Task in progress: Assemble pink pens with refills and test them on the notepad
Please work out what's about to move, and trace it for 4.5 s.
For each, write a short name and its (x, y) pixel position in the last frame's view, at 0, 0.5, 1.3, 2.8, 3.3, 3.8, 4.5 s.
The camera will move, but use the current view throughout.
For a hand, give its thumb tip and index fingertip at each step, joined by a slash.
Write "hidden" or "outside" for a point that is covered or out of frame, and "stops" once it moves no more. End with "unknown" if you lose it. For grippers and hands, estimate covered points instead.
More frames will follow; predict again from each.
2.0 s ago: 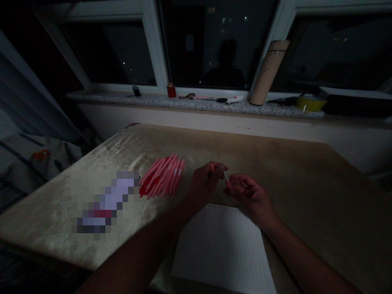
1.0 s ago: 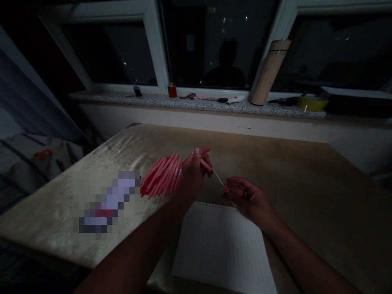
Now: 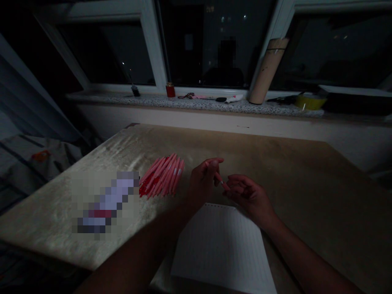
pink pen: (220, 180) (223, 182) (225, 182) (236, 183) (240, 178) (241, 178) (245, 179)
left hand: (216, 161)/(224, 162) (221, 165)/(228, 167) (221, 165)/(230, 171) (229, 176)/(228, 173) (226, 184)/(224, 174) (225, 184)/(225, 179) (227, 183)/(227, 182)
right hand: (228, 193)/(229, 180) (231, 191)/(231, 182) (231, 187)/(226, 187) (251, 174)/(246, 180) (250, 179)/(252, 173) (246, 175)/(246, 182) (245, 178)/(242, 186)

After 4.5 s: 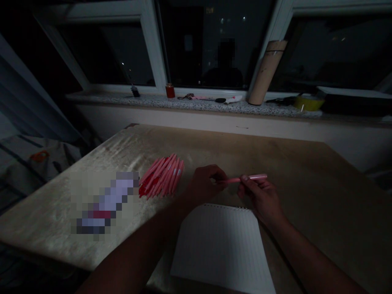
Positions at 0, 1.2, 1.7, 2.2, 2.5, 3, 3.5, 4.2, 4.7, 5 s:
pink pen: (244, 179) (251, 176) (251, 177) (250, 178) (251, 178) (252, 183) (250, 192) (235, 205) (239, 204) (245, 197)
left hand: (226, 184)/(226, 182) (219, 182)/(219, 183) (220, 184)/(221, 184) (221, 187)/(222, 186) (219, 188)/(221, 188) (220, 193)/(221, 194) (214, 214)/(215, 207) (210, 207)/(214, 209) stops
right hand: (244, 178)/(242, 186) (255, 174)/(254, 177) (253, 175)/(252, 177) (249, 176)/(247, 178) (253, 175)/(248, 176) (292, 173)/(253, 184) (279, 177)/(257, 198) (248, 192)/(239, 221) (253, 187)/(244, 217) (265, 178)/(251, 204)

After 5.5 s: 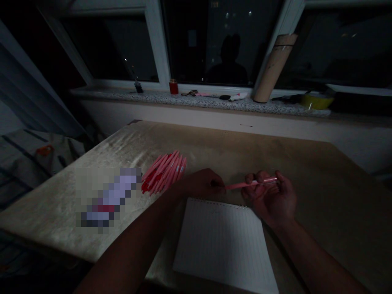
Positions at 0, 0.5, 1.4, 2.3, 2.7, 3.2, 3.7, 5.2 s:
pink pen: (252, 184) (240, 174) (258, 166) (269, 171) (268, 170) (271, 170) stops
left hand: (226, 193)/(220, 196) (219, 174)/(216, 179) (222, 176)/(221, 175) (221, 180)/(221, 181) (222, 180)/(222, 181) (212, 169)/(212, 171) (183, 165)/(182, 166) (218, 175)/(219, 172)
right hand: (277, 172)/(266, 183) (256, 170)/(251, 177) (255, 176)/(256, 181) (262, 175)/(268, 183) (261, 175)/(268, 180) (249, 178)/(252, 176) (228, 209)/(231, 210) (234, 187)/(231, 174)

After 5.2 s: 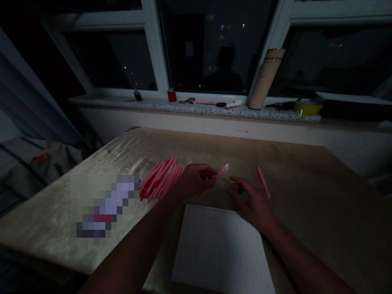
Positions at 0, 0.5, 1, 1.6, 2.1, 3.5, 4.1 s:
pink pen: (219, 174) (241, 182) (246, 189) (250, 186) (248, 182) (241, 178) (235, 179)
left hand: (216, 181)/(216, 177) (230, 190)/(231, 194) (231, 194)/(229, 203) (230, 194)/(230, 199) (224, 185)/(220, 189) (221, 180)/(221, 184) (215, 172)/(211, 184)
right hand: (231, 192)/(229, 180) (253, 174)/(247, 170) (270, 173)/(256, 185) (275, 174)/(254, 182) (275, 175)/(259, 171) (264, 173)/(257, 172) (246, 179)/(245, 191)

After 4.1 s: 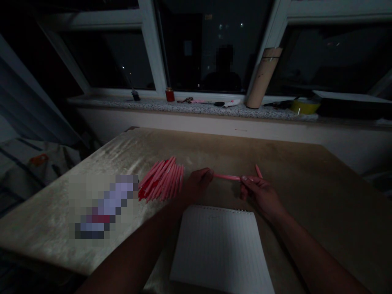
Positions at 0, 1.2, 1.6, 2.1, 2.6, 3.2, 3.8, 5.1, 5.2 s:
right hand: (244, 178)/(244, 190) (241, 179)/(238, 178) (241, 178)/(239, 177) (241, 180)/(239, 176) (241, 179)/(239, 175) (243, 177)/(238, 178) (244, 176)/(240, 179) stops

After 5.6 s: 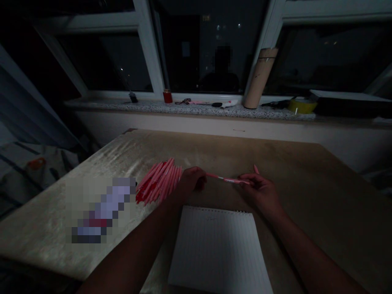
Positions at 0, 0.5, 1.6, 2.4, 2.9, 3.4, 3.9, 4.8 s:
pink pen: (225, 179) (226, 178) (217, 189) (208, 181) (212, 182) stops
white pen refill: hidden (218, 176) (224, 190) (222, 189) (222, 190) (223, 189) (222, 189) (215, 191)
left hand: (204, 173)/(204, 178) (199, 171)/(200, 176) (208, 190)/(208, 186) (204, 181)/(204, 180) (209, 188)/(213, 183) (207, 186)/(208, 186) (204, 187)/(205, 185) (202, 189)/(203, 189)
right hand: (241, 184)/(240, 180) (242, 182)/(243, 179) (230, 192)/(226, 186) (230, 191)/(227, 193) stops

